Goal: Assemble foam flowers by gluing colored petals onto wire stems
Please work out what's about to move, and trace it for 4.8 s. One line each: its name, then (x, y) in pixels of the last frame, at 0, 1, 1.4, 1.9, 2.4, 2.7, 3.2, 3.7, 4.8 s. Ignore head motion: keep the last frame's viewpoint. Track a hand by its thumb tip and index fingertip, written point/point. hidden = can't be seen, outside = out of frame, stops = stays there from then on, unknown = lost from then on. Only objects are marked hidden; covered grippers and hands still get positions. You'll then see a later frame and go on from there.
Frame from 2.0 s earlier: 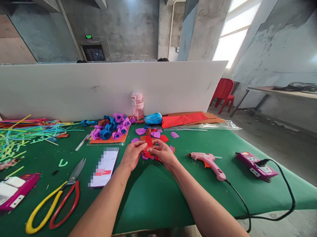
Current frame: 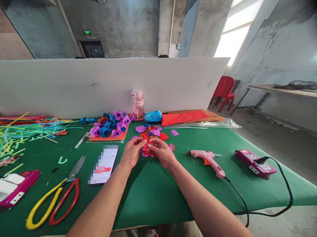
right hand: (148, 146)/(149, 142) (148, 146)/(149, 147) (147, 147)/(148, 148) (147, 147)/(147, 149) (146, 147)/(147, 150) (148, 147)/(148, 148) (147, 148)/(147, 149) (146, 148)/(147, 151) (145, 149)/(145, 151)

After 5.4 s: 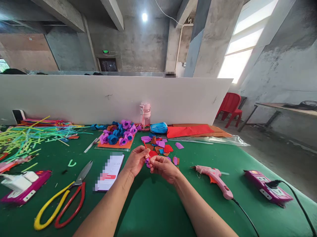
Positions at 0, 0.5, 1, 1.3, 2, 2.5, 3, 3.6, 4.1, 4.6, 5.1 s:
left hand: (150, 150)/(146, 154) (147, 145)/(152, 146) (150, 149)/(146, 152) (147, 146)/(148, 151) (149, 148)/(147, 151) (147, 146)/(148, 149) (149, 147)/(150, 148) (144, 143)/(146, 150) (148, 146)/(150, 146) (148, 146)/(148, 149) (151, 148)/(150, 150)

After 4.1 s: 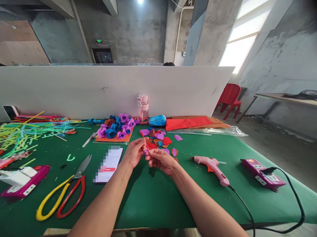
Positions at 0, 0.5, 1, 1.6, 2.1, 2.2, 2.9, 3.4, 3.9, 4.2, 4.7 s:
red paper twisted into a thin flower stem: (146, 145) (147, 146) (150, 145) (153, 132) (157, 141) (157, 141) (155, 132) (155, 132) stops
left hand: (146, 139)/(148, 139) (145, 139)/(146, 142) (148, 140)/(147, 142) (153, 143)/(151, 146) (160, 150)/(157, 152) (160, 150)/(157, 152) (154, 145)/(153, 147) (154, 145)/(152, 147) (155, 146)/(153, 148) (153, 144)/(152, 143) (154, 143)/(153, 146)
right hand: (150, 151)/(147, 155) (150, 151)/(147, 153) (151, 148)/(148, 154) (157, 142)/(156, 140) (161, 140)/(160, 141) (161, 140)/(160, 142) (159, 143)/(156, 142) (161, 141)/(160, 143) (158, 142)/(158, 144) (160, 141)/(159, 143) (168, 137)/(164, 142)

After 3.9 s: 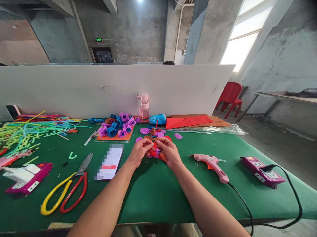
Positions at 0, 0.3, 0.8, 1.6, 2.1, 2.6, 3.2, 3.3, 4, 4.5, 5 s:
red paper twisted into a thin flower stem: (155, 130) (151, 131) (153, 131) (151, 141) (156, 143) (152, 140) (149, 140) (150, 140) (147, 140) stops
left hand: (155, 144)/(153, 146) (154, 141)/(152, 141) (155, 141)/(154, 144) (151, 141)/(151, 143) (156, 143)/(155, 145) (153, 141)/(152, 144) (149, 140)/(149, 142) (150, 140)/(149, 142) (147, 139)/(148, 141) stops
right hand: (159, 140)/(159, 142) (161, 139)/(160, 141) (168, 135)/(164, 140) (190, 132)/(182, 133) (179, 144)/(177, 146) (179, 149)/(178, 153) (180, 144)/(179, 146) (183, 145)/(181, 147) (174, 146)/(173, 149) (163, 137)/(162, 139) (158, 152)/(161, 149)

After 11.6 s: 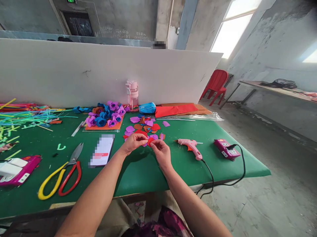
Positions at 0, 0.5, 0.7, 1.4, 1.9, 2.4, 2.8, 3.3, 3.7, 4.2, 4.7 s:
red paper twisted into a thin flower stem: (147, 140) (147, 141) (147, 141) (147, 141) (143, 137) (143, 135) (146, 139) (150, 147) (149, 150) stops
red petal piece: (150, 142) (150, 141) (150, 141) (150, 142) (149, 141) (147, 139) (148, 142) (150, 152) (149, 155) stops
pink hot glue gun: (191, 145) (191, 145) (191, 145) (191, 145) (191, 145) (191, 145) (191, 145) (191, 145) (192, 145) (186, 149) (169, 157)
left hand: (149, 142)/(147, 142) (149, 142)/(147, 143) (149, 142)/(147, 142) (149, 143)/(148, 142) (144, 138)/(142, 138) (144, 135)/(144, 136) (148, 139)/(146, 140) (152, 150)/(149, 150) (151, 152)/(149, 152) stops
right hand: (151, 143)/(152, 144) (152, 143)/(152, 144) (152, 143)/(152, 144) (152, 143)/(152, 144) (154, 142)/(154, 143) (147, 139)/(149, 141) (147, 142)/(150, 144) (181, 140)/(180, 140) (191, 148)/(194, 150) (189, 151)/(187, 152) (172, 161)/(171, 161)

